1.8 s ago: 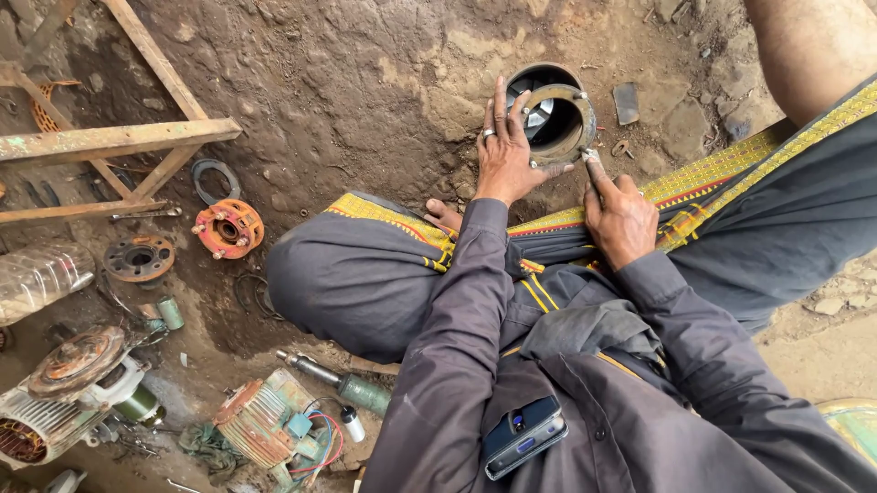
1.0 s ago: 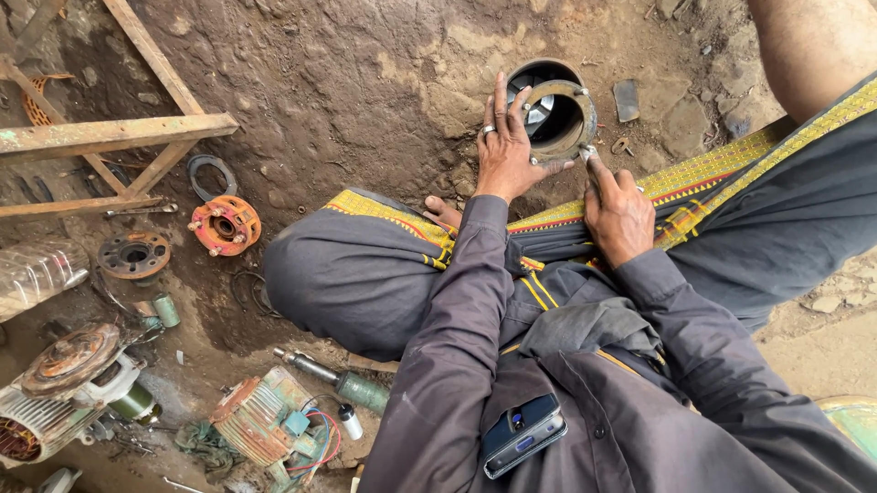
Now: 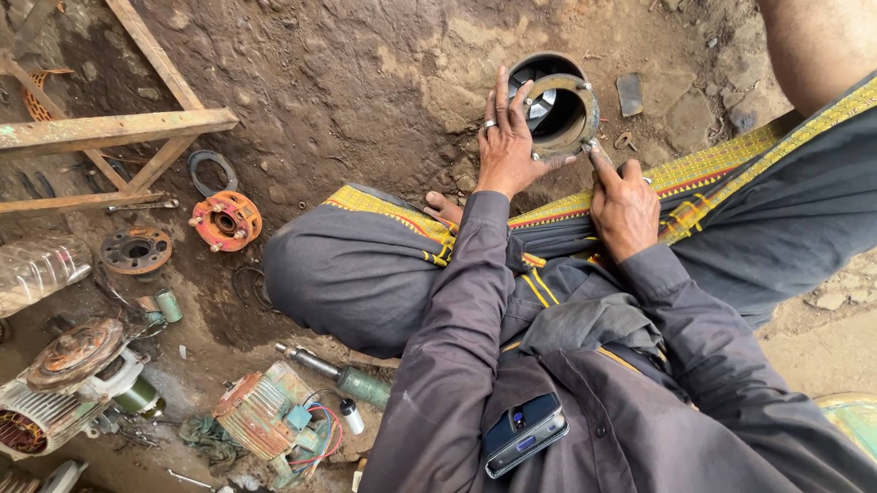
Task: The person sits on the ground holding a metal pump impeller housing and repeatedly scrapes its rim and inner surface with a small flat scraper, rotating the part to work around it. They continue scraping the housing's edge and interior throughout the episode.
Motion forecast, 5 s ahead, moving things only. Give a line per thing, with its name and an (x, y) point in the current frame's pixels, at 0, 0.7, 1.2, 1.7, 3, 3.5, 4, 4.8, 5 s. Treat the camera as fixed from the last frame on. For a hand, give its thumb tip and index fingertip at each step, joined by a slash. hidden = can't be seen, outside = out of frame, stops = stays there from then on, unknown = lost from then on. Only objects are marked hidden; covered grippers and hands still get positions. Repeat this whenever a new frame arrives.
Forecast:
round metal pump housing: (554, 105) (554, 103) (552, 99) (540, 96) (535, 90) stops
small flat metal scraper: (596, 151) (602, 144) (614, 126) (594, 101) (585, 98) (580, 101) (609, 89) (583, 98) (585, 96)
left hand: (577, 164)/(526, 74) (580, 160)/(528, 71) (581, 159)/(527, 64) (569, 159)/(515, 63) (562, 155)/(510, 59) stops
right hand: (598, 181)/(594, 148) (604, 178)/(600, 142) (630, 140)/(633, 101) (602, 112)/(588, 97) (592, 104)/(583, 97) (589, 107)/(569, 107) (624, 96)/(617, 84) (581, 108)/(581, 94) (579, 107)/(581, 94)

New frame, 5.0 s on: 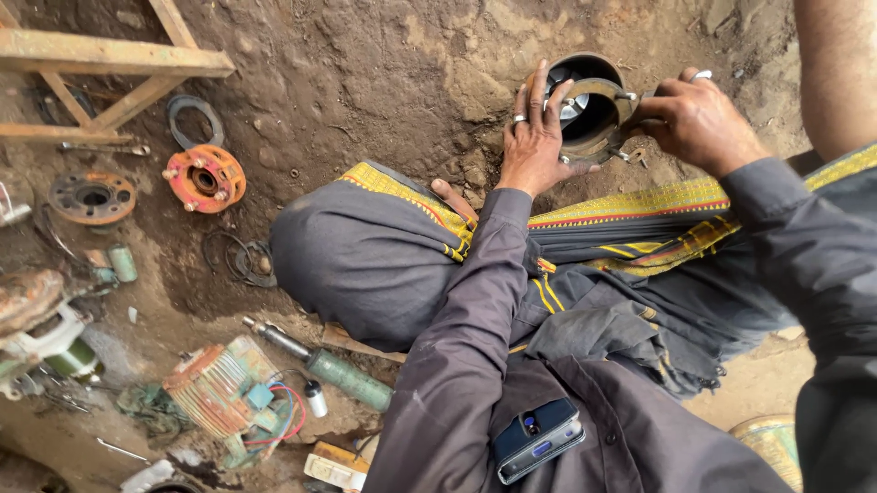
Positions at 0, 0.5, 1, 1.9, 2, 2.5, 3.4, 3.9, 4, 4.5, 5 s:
round metal pump housing: (585, 108) (586, 107) (585, 107) (611, 110) (617, 108) (618, 109) (603, 119) (591, 129) (591, 128) (592, 124) (595, 121)
small flat metal scraper: (634, 120) (632, 122) (621, 126) (728, 110) (737, 110) (739, 109) (701, 114) (748, 49) (759, 34) outside outside
left hand: (602, 175)/(571, 69) (600, 175)/(573, 69) (599, 174)/(571, 70) (633, 169)/(596, 56) (636, 169)/(600, 56) (637, 167)/(604, 52) (626, 181)/(590, 57) (612, 190)/(582, 66) (612, 197)/(580, 70) (612, 187)/(580, 65) (616, 188)/(584, 61)
right hand: (627, 131)/(630, 118) (628, 128)/(630, 115) (624, 133)/(622, 127) (716, 120)/(727, 96) (724, 116)/(734, 92) (728, 114)/(739, 85) (690, 124)/(701, 100) outside outside outside outside

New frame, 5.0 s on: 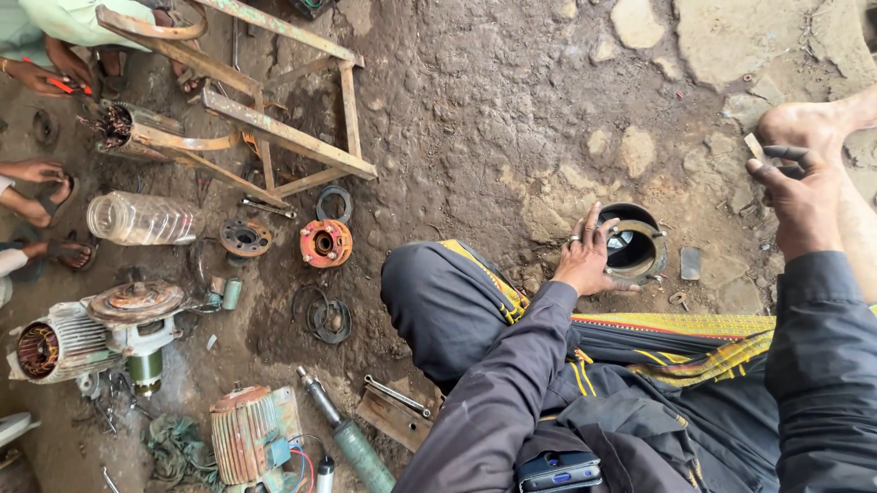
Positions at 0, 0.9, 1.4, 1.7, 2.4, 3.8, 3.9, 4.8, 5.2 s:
small flat metal scraper: (755, 148) hidden hidden hidden hidden (675, 281) (678, 276) stops
right hand: (740, 154)/(761, 140) (762, 134)/(778, 122) (811, 234)/(826, 226) (813, 253)/(828, 244) (826, 224)/(856, 215) (668, 304)/(676, 278) (670, 301)/(677, 273) (686, 297)/(673, 267) (690, 300)/(674, 267)

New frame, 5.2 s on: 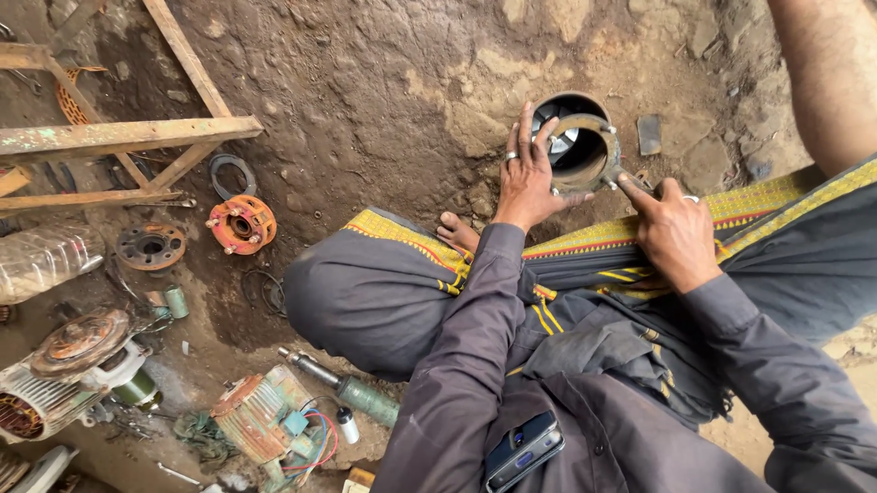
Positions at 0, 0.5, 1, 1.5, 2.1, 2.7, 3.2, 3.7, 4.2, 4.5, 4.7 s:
small flat metal scraper: (630, 181) (631, 179) (633, 182) (630, 180) (630, 179) (626, 181) (627, 178) (625, 165) (620, 147) stops
right hand: (644, 212)/(621, 176) (646, 211)/(622, 176) (643, 217)/(621, 177) (643, 215)/(621, 173) (636, 213)/(620, 171) (635, 218)/(620, 171) (632, 208)/(619, 166) (630, 200)/(621, 157) (630, 194)/(619, 149) (630, 190)/(617, 145) (630, 188)/(616, 142)

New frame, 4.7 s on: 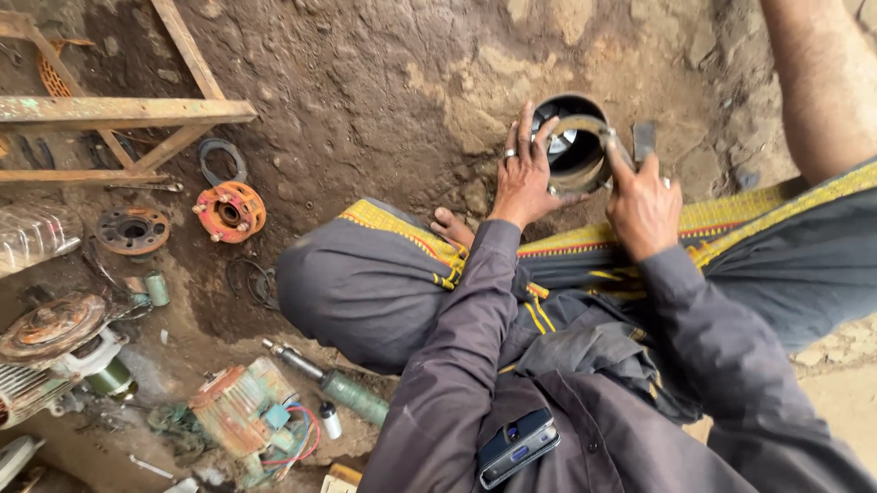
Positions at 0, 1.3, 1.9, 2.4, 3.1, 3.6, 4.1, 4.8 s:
small flat metal scraper: (612, 142) (615, 156) (613, 152) (620, 156) (626, 160) (627, 154) (626, 149) (627, 141)

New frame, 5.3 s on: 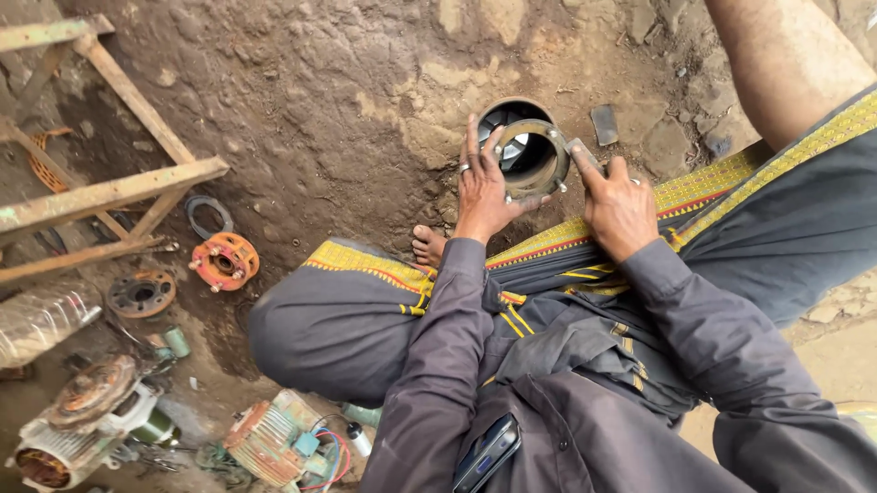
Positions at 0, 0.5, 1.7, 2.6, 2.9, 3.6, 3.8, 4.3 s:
round metal pump housing: (523, 148) (533, 134) (531, 128) (517, 124) (519, 135) (519, 153) stops
small flat metal scraper: (582, 152) (588, 128) (585, 112) (558, 98) (570, 127) (573, 161) (564, 151) (565, 163)
right hand: (591, 190)/(576, 145) (600, 164)/(578, 119) (610, 149)/(572, 107) (594, 113)/(544, 96) (596, 162)/(562, 127) (585, 193)/(563, 153) (578, 191)/(559, 148) (568, 202)/(563, 159)

